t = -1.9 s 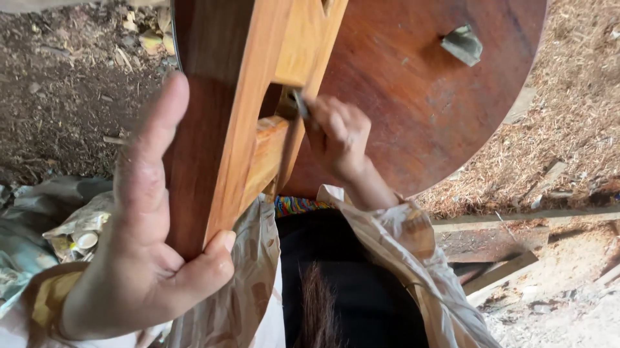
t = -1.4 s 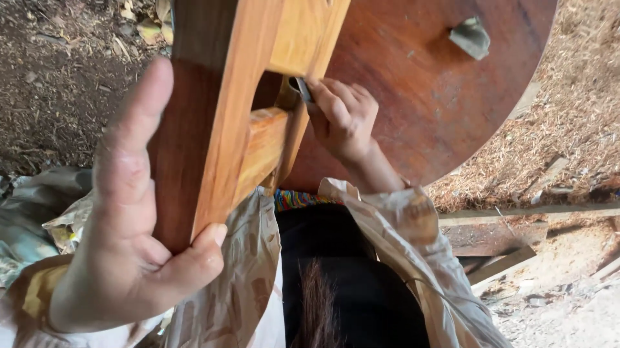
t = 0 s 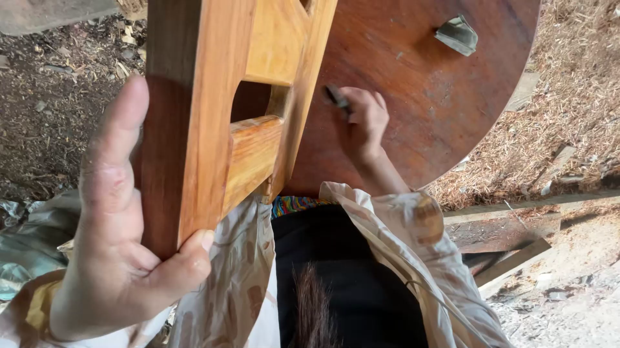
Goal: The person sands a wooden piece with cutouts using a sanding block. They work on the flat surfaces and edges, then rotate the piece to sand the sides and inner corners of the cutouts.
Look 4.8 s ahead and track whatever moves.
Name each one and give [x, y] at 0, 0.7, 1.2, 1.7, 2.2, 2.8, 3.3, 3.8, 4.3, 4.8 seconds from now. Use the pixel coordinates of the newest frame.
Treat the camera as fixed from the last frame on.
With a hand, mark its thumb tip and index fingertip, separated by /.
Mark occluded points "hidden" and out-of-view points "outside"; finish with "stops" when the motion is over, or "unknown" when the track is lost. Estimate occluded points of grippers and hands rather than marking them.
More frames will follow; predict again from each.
wooden frame with cutouts: [232, 82] [234, 79] [233, 78] [254, 76] [268, 75] [270, 81] [279, 84] [281, 88] [277, 87] [279, 80]
dark gray sandpaper sheet: [338, 100] [373, 91] stops
folded gray-green sandpaper: [456, 36] [456, 36] [456, 36] [456, 36] [456, 36] [350, 95] [297, 102] [284, 111] [287, 110] [267, 100]
left hand: [210, 241]/[136, 89] [205, 240]/[117, 79] [201, 246]/[107, 83] [235, 247]/[143, 94] [257, 245]/[153, 96] [254, 250]/[167, 96] [256, 247]/[183, 103] [262, 248]/[190, 107] [261, 251]/[185, 107] [264, 250]/[179, 98]
right hand: [334, 101]/[342, 95] [309, 127]/[328, 67] [267, 167]/[262, 105] [362, 102]/[382, 71] [414, 66]/[436, 40] [377, 88]/[379, 86] [325, 111]/[308, 97] [305, 115]/[288, 102] [310, 119]/[297, 106] [296, 106]/[277, 93]

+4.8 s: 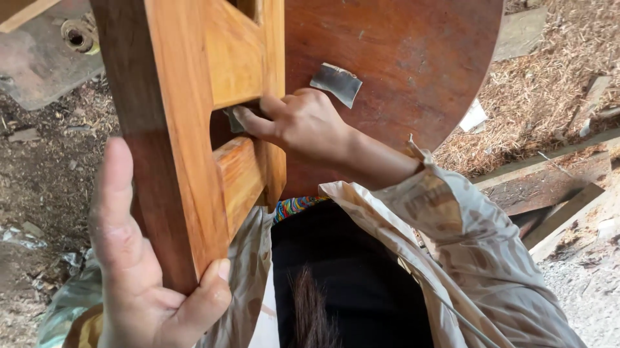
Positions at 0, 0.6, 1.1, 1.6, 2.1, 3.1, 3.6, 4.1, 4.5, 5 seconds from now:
wooden frame with cutouts: [203, 108] [217, 106] [216, 108] [220, 103] [210, 101] [215, 104] [220, 108] [222, 105] [225, 109] [213, 108]
folded gray-green sandpaper: [235, 119] [239, 112] [256, 123] [256, 118] [316, 151] [273, 121] [263, 115] [275, 122] [265, 116] [311, 135]
left hand: [224, 264]/[117, 147] [234, 261]/[130, 140] [237, 263]/[139, 148] [239, 260]/[129, 142] [229, 261]/[112, 140] [237, 261]/[112, 142] [236, 262]/[129, 138] [240, 262]/[134, 137] [244, 262]/[134, 142] [232, 261]/[119, 139]
right hand: [268, 117]/[244, 110] [263, 104]/[246, 103] [275, 128]/[259, 116] [270, 126]/[257, 114] [314, 155]/[299, 129] [296, 108]/[289, 108] [279, 105]/[275, 109] [289, 125]/[279, 121] [283, 114]/[284, 114] [307, 141]/[316, 128]

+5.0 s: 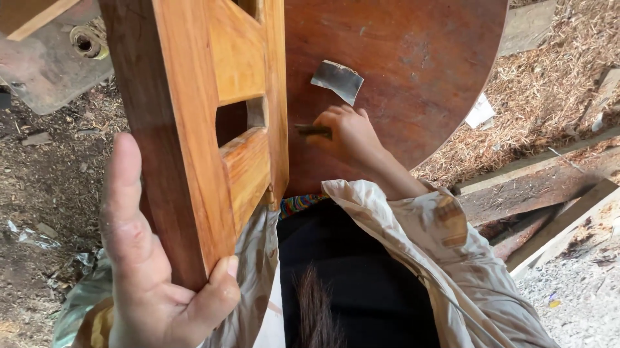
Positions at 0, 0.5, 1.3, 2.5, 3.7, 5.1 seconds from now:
wooden frame with cutouts: [208, 106] [210, 107] [215, 110] [203, 115] [203, 107] [231, 105]
dark gray sandpaper sheet: [337, 81] [334, 74] [310, 96] [298, 96] [294, 150] [292, 103]
left hand: [231, 259]/[117, 140] [235, 259]/[119, 137] [234, 261]/[128, 142] [223, 260]/[118, 142] [223, 262]/[104, 138] [267, 258]/[158, 153]
right hand: [309, 138]/[318, 125] [329, 90]/[348, 55] [308, 100]/[312, 84] [299, 87]/[304, 88] [290, 162]/[265, 115] [282, 111]/[291, 111]

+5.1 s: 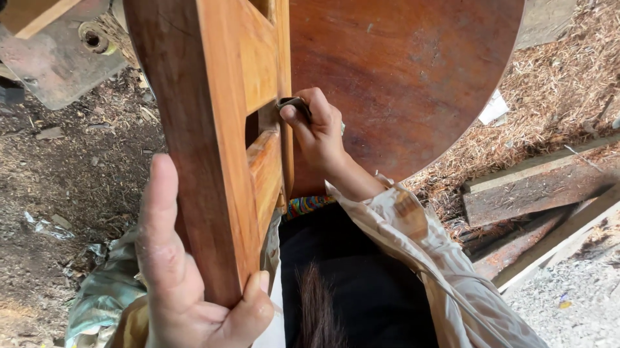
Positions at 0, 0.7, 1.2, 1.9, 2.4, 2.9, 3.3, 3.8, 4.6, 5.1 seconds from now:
wooden frame with cutouts: [231, 116] [233, 120] [233, 130] [244, 131] [239, 125] [242, 121] [247, 117] [249, 123] [254, 130] [262, 125]
dark gray sandpaper sheet: [295, 106] [286, 110] [327, 110] [332, 122] [303, 122] [300, 114] [299, 111] [306, 124] [308, 126] [308, 109]
left hand: [266, 271]/[158, 165] [266, 271]/[154, 168] [259, 282]/[150, 169] [271, 282]/[161, 167] [266, 280]/[157, 167] [274, 276]/[166, 166] [282, 271]/[172, 163] [281, 278]/[172, 175] [287, 280]/[173, 182] [293, 279]/[180, 170]
right hand: [287, 113]/[297, 112] [280, 112]/[297, 115] [352, 81]/[316, 93] [326, 105]/[315, 102] [280, 123]/[291, 119] [277, 123]/[298, 118] [285, 105]/[305, 106] [281, 120]/[292, 116] [282, 127]/[299, 130] [285, 115]/[310, 114]

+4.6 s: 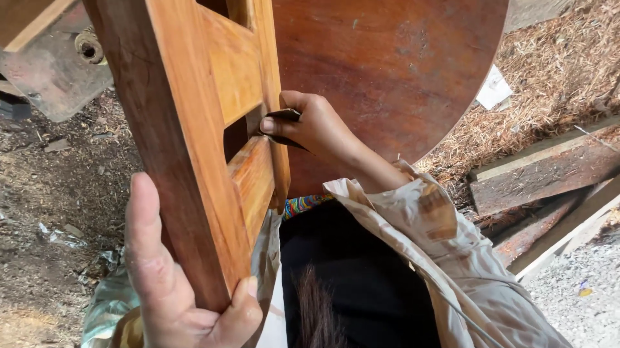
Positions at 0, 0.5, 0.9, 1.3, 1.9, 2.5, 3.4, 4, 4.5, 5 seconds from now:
wooden frame with cutouts: [211, 126] [216, 120] [217, 114] [202, 117] [187, 120] [170, 118] [164, 112] [173, 111] [186, 108] [188, 109]
dark gray sandpaper sheet: [284, 122] [283, 105] [281, 107] [278, 100] [345, 65] [345, 65] [332, 76] [283, 105] [275, 103] [277, 116]
left hand: [253, 276]/[131, 182] [255, 274]/[136, 170] [260, 268]/[143, 164] [248, 271]/[125, 162] [225, 276]/[94, 173] [202, 277]/[67, 164] [197, 272]/[60, 156] [211, 270]/[73, 157] [225, 265]/[86, 162] [225, 275]/[88, 166]
right hand: [262, 125]/[279, 126] [265, 113]/[290, 110] [260, 105]/[295, 107] [264, 96]/[281, 90] [283, 120]/[253, 120] [295, 117]/[289, 119] [339, 75]/[344, 57] [267, 105]/[276, 109] [257, 107]/[292, 111] [257, 118]/[297, 120]

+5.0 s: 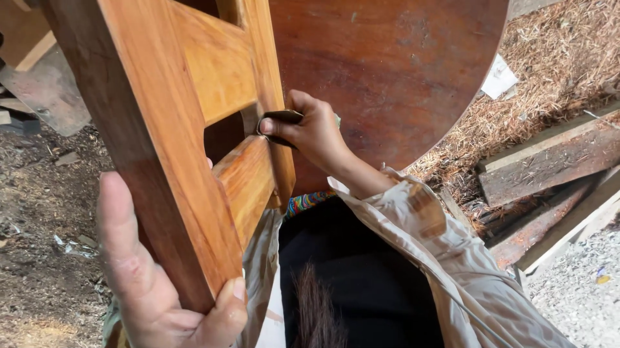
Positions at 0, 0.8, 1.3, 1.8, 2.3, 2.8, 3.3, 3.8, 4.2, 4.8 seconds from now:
wooden frame with cutouts: [194, 124] [185, 120] [182, 120] [177, 115] [181, 121] [191, 122] [205, 119] [188, 124] [169, 122] [172, 100]
dark gray sandpaper sheet: [280, 122] [271, 105] [313, 65] [346, 71] stops
folded gray-green sandpaper: [312, 131] [312, 131] [312, 131] [312, 131] [312, 131] [307, 106] [261, 105] [266, 128] [298, 67] [259, 31]
left hand: [238, 286]/[100, 184] [236, 278]/[84, 181] [229, 277]/[69, 186] [224, 271]/[56, 177] [225, 278]/[70, 172] [235, 279]/[87, 171] [255, 279]/[116, 166] [228, 285]/[84, 177] [208, 279]/[56, 172] [220, 269]/[66, 179]
right hand: [260, 124]/[300, 124] [253, 108]/[288, 111] [297, 63]/[322, 68] [261, 167]/[244, 103] [311, 138]/[314, 114] [306, 119]/[301, 114] [255, 117]/[284, 120] [262, 128]/[272, 125] [292, 67]/[299, 70] [253, 34]/[275, 42]

